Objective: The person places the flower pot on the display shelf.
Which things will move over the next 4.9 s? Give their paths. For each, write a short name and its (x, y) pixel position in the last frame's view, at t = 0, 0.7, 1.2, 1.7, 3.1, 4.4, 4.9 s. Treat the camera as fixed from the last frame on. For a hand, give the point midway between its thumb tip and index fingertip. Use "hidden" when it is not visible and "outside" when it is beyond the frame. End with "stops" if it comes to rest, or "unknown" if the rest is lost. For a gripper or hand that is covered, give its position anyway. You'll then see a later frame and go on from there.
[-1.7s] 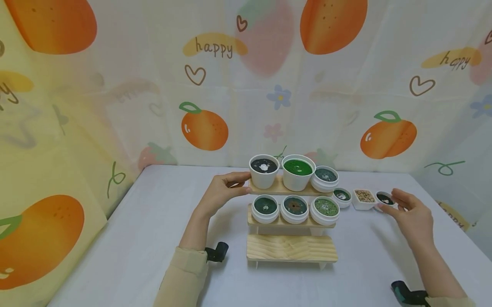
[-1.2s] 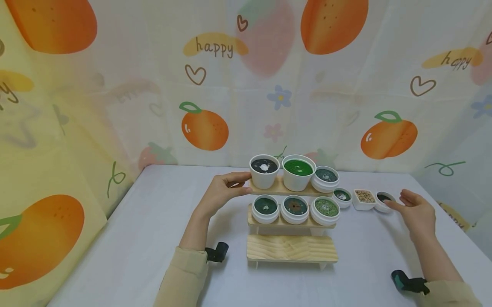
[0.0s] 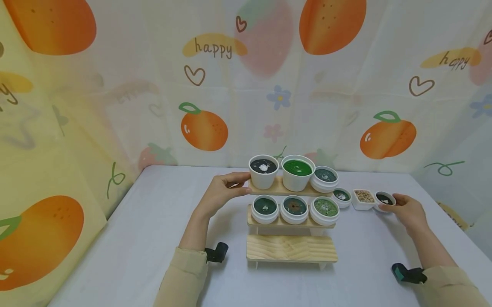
round white pot with black filling: (384, 201) (384, 202) (385, 202) (388, 198) (366, 203) (340, 242) (308, 247)
right hand: (383, 200) (383, 201) (383, 201) (387, 197) (361, 204) (336, 240) (302, 245)

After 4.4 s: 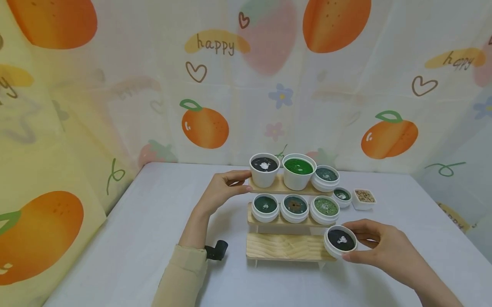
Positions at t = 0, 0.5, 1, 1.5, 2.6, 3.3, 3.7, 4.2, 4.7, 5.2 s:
round white pot with black filling: (340, 241) (308, 246) (279, 247) (269, 245) (266, 241) stops
right hand: (336, 240) (302, 244) (275, 246) (264, 245) (263, 240) (277, 238) (306, 222) (351, 189) (370, 180) (370, 184)

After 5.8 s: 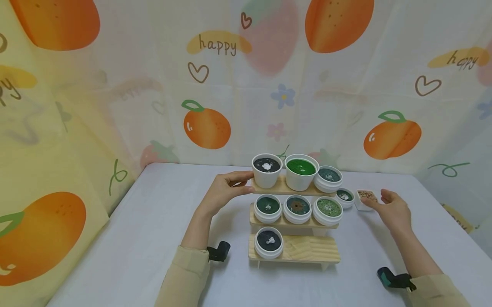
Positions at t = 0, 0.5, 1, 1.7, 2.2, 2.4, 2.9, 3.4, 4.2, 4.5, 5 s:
square white pot with pebbles: (366, 200) (367, 199) (367, 199) (368, 200) (373, 189) (376, 187) (379, 181) (369, 186) (330, 226) (320, 239) (306, 249)
right hand: (368, 194) (366, 198) (364, 199) (366, 199) (370, 190) (374, 187) (376, 182) (368, 188) (330, 226) (318, 237) (304, 247)

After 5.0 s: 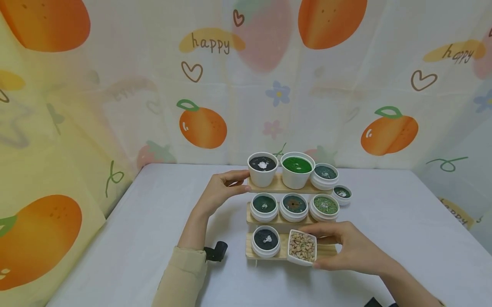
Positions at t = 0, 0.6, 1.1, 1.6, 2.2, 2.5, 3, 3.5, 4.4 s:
right hand: (300, 246) (293, 244) (292, 241) (298, 242) (316, 245) (327, 239) (334, 218) (344, 194) (338, 188)

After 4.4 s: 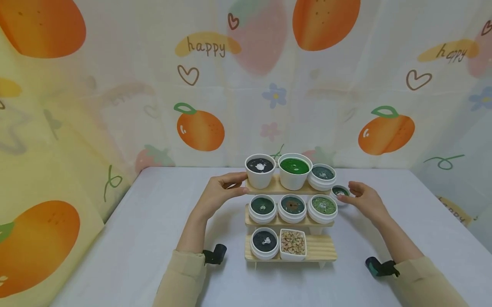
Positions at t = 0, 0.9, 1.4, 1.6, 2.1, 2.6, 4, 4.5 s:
round white pot with dark green, white-patched filling: (340, 194) (341, 194) (341, 194) (342, 193) (344, 189) (349, 189) (338, 243) (327, 247)
right hand: (337, 189) (335, 194) (336, 194) (336, 193) (337, 188) (343, 188) (332, 241) (320, 244)

